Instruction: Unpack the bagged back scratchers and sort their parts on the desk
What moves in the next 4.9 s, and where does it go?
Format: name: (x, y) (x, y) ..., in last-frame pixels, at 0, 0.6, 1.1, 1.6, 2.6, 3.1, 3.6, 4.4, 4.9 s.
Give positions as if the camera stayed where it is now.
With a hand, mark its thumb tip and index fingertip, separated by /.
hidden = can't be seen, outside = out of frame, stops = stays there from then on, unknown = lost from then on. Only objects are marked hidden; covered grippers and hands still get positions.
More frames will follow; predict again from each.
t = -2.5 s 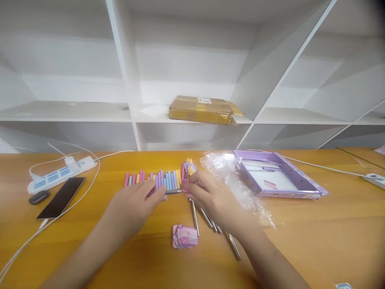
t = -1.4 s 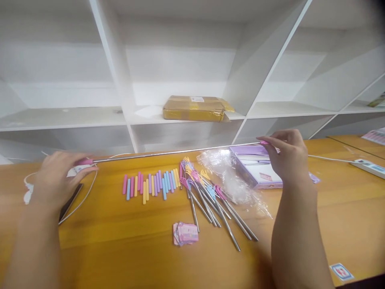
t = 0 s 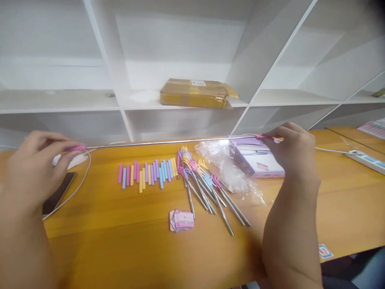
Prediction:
pink telescopic back scratcher: (171, 141) (167, 142) (163, 172) (164, 178) (165, 180) (165, 149) (186, 137) (186, 140) (179, 142)
right hand: (258, 133)/(263, 137) (256, 133)/(260, 138) (193, 163)/(190, 173) (188, 176)/(188, 182) (198, 174)/(192, 183) (211, 141)/(209, 143) unknown

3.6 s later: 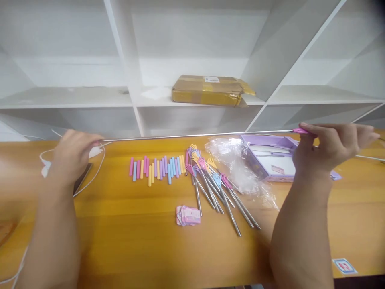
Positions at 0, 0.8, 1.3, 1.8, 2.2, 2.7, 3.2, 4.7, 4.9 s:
pink telescopic back scratcher: (199, 135) (198, 138) (192, 139) (188, 137) (188, 139) (168, 154) (165, 160) (186, 131) (190, 133)
left hand: (100, 141)/(102, 142) (109, 145)/(107, 142) (101, 144)/(100, 143) (100, 142)/(106, 143) (122, 147)/(124, 147) (152, 162)/(150, 165) (153, 165)/(150, 168) (89, 139)/(87, 140) (87, 138)/(86, 138)

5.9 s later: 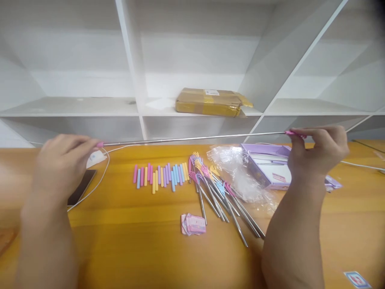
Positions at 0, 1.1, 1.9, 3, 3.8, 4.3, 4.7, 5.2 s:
pink telescopic back scratcher: (194, 139) (181, 164) (178, 167) (172, 201) (215, 188) (178, 208) (178, 206) (176, 208)
clear plastic sleeve: hidden hidden hidden (162, 203) (127, 189) (114, 188) (121, 190) (133, 195)
left hand: (94, 144)/(99, 143) (170, 170)/(167, 171) (168, 172)/(172, 172) (174, 215)/(176, 216) (154, 207)/(156, 212) (138, 194)/(142, 198) (141, 195)/(144, 198) (152, 206)/(155, 204)
right hand: (290, 127)/(293, 129) (202, 160)/(202, 160) unknown

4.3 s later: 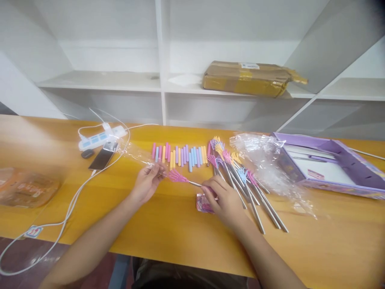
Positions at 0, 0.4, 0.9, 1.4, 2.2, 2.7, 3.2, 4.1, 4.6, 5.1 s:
pink telescopic back scratcher: (196, 184) (196, 182) (194, 184) (188, 189) (182, 183) (174, 175) (166, 175) (164, 175) (170, 178) (165, 177)
clear plastic sleeve: (136, 157) (142, 159) (153, 166) (158, 171) (157, 169) (156, 168) (160, 173) (164, 174) (167, 175) (161, 173)
left hand: (158, 165)/(161, 170) (161, 166)/(163, 171) (171, 177)/(172, 177) (178, 184)/(180, 178) (170, 176)/(168, 176) (167, 171)/(165, 171) (171, 177)/(170, 176) (173, 178)/(172, 180) (181, 185)/(181, 183) (189, 204)/(188, 192)
right hand: (204, 187)/(202, 189) (204, 186)/(203, 186) (200, 188)/(199, 188) (194, 191)/(198, 178) (210, 186)/(202, 178) (206, 189)/(204, 180) (201, 193)/(200, 191) (190, 207)/(193, 194) (193, 203)/(188, 205) (189, 199)/(188, 194)

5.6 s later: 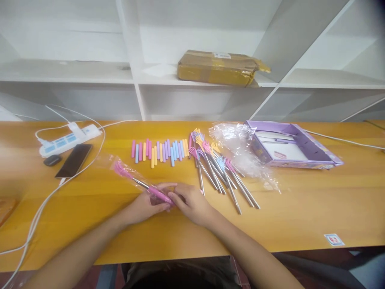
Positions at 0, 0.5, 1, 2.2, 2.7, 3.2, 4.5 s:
pink telescopic back scratcher: (144, 185) (149, 182) (147, 184) (159, 199) (170, 239) (176, 257) (175, 252)
clear plastic sleeve: (140, 181) (143, 177) (141, 177) (157, 197) (168, 231) (176, 245) (175, 243)
left hand: (172, 207)/(175, 187) (173, 204)/(171, 202) (171, 206)/(171, 196) (149, 177)/(155, 168) (166, 191)/(165, 182) (174, 206)/(178, 196) (175, 207)/(171, 195)
right hand: (170, 193)/(178, 205) (171, 192)/(178, 202) (169, 195)/(173, 210) (163, 230)/(166, 235) (170, 287)/(180, 286) unknown

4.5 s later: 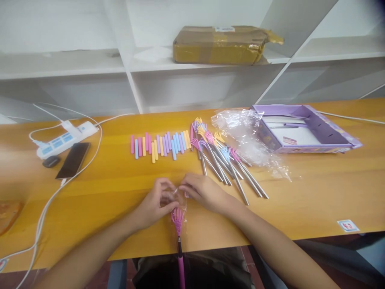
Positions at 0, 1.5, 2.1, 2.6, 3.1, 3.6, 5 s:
pink label card: hidden (198, 183) (182, 179) (179, 178) (178, 186) (177, 191) (177, 198)
left hand: (177, 202)/(173, 189) (170, 190)/(175, 181) (163, 182)/(177, 180) (163, 182)/(175, 179) (161, 181)/(175, 179) (161, 182)/(177, 178) (165, 189)/(178, 178)
right hand: (180, 186)/(183, 192) (199, 185)/(205, 180) (187, 176)/(185, 181) (185, 180)/(185, 176) (186, 182)/(179, 182) (183, 188)/(175, 185) (186, 190)/(177, 181)

